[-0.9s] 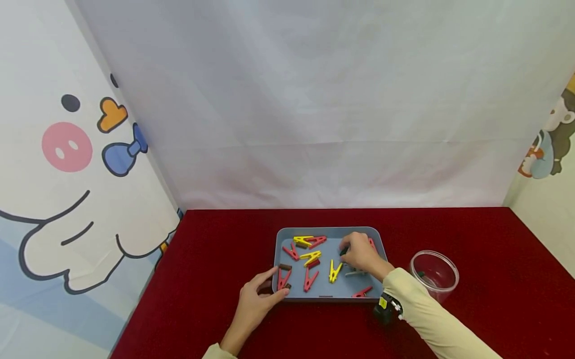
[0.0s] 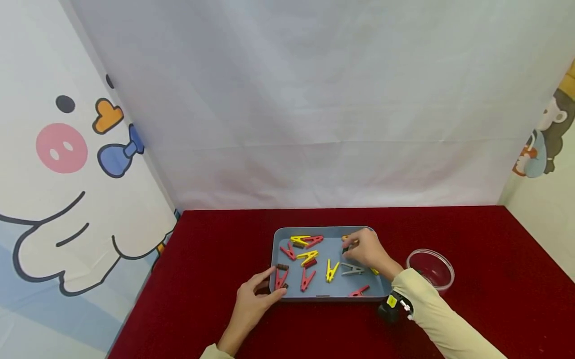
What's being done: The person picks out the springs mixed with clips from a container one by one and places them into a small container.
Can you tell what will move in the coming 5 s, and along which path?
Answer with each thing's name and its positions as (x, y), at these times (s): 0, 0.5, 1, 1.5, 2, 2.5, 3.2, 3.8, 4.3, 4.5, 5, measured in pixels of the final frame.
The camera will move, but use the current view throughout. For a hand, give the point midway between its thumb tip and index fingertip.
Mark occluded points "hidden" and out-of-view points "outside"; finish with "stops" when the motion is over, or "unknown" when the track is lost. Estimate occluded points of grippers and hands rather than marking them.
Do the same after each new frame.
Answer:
green spring: (346, 249) (347, 250) (349, 250) (354, 252) (360, 252) (369, 251) (379, 254) (393, 255) (404, 258) (410, 259) (418, 263)
right hand: (337, 247) (339, 246) (342, 247) (347, 251) (355, 252) (363, 251) (373, 253) (387, 255) (398, 258) (402, 258) (411, 261)

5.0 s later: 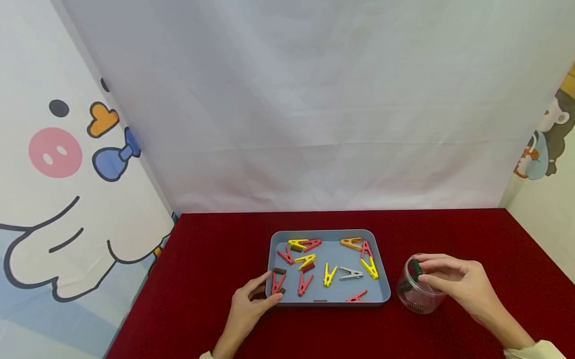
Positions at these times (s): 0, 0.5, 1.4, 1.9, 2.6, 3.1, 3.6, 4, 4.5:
green spring: (417, 267) (429, 271) (422, 280) (422, 280) hidden hidden hidden hidden hidden
right hand: (410, 266) (420, 268) (418, 271) (412, 263) (381, 258) (366, 258) (354, 256) (345, 254) (335, 254)

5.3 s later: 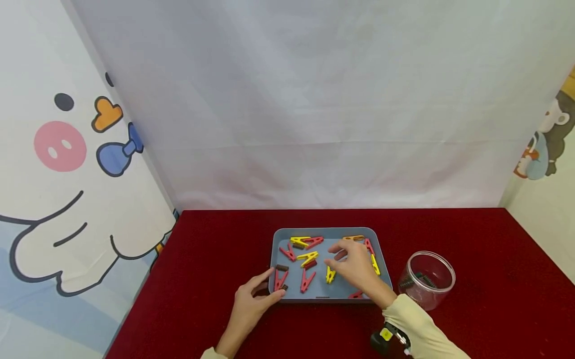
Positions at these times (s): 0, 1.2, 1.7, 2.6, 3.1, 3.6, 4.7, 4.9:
red spring: (310, 264) hidden (310, 262) (315, 260) (318, 259) (322, 256) (329, 257) (331, 257)
right hand: (320, 253) (301, 256) (306, 258) (314, 258) (312, 259) (313, 257) (321, 257) (324, 257)

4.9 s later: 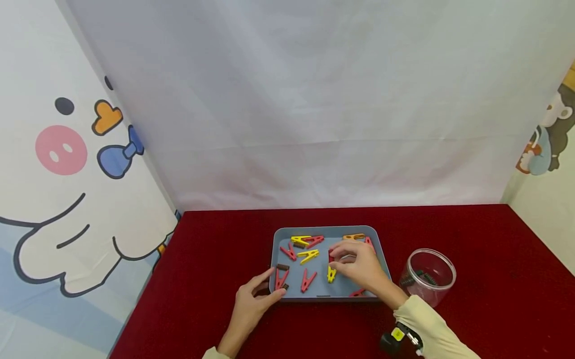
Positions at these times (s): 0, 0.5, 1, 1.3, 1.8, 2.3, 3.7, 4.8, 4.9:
red spring: (332, 256) (338, 257) (344, 256) (350, 256) (359, 255) (366, 255) (386, 258) (410, 261) (413, 260)
right hand: (324, 256) (331, 257) (337, 257) (342, 257) (351, 256) (358, 257) (378, 260) (402, 262) (403, 262)

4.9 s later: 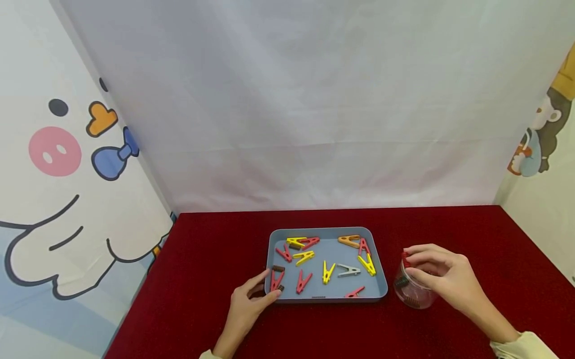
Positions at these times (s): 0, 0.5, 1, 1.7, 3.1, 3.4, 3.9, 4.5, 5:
right hand: (397, 262) (404, 263) (403, 262) (402, 255) (359, 248) (349, 249) (332, 254) (314, 260) (300, 266)

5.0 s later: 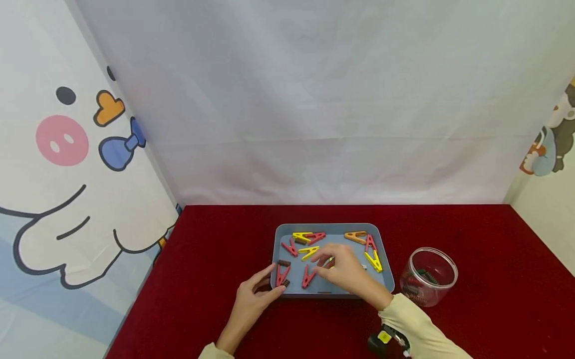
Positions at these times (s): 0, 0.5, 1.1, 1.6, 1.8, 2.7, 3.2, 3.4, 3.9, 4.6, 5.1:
brown spring: (286, 282) (286, 282) (286, 282) (286, 282) (286, 283) (287, 282) (289, 281) (290, 281) (291, 280) (299, 277) (306, 274)
right hand: (306, 262) (295, 268) (287, 272) (283, 275) (283, 275) (284, 275) (287, 277) (287, 279) (286, 276) (293, 271) (300, 269)

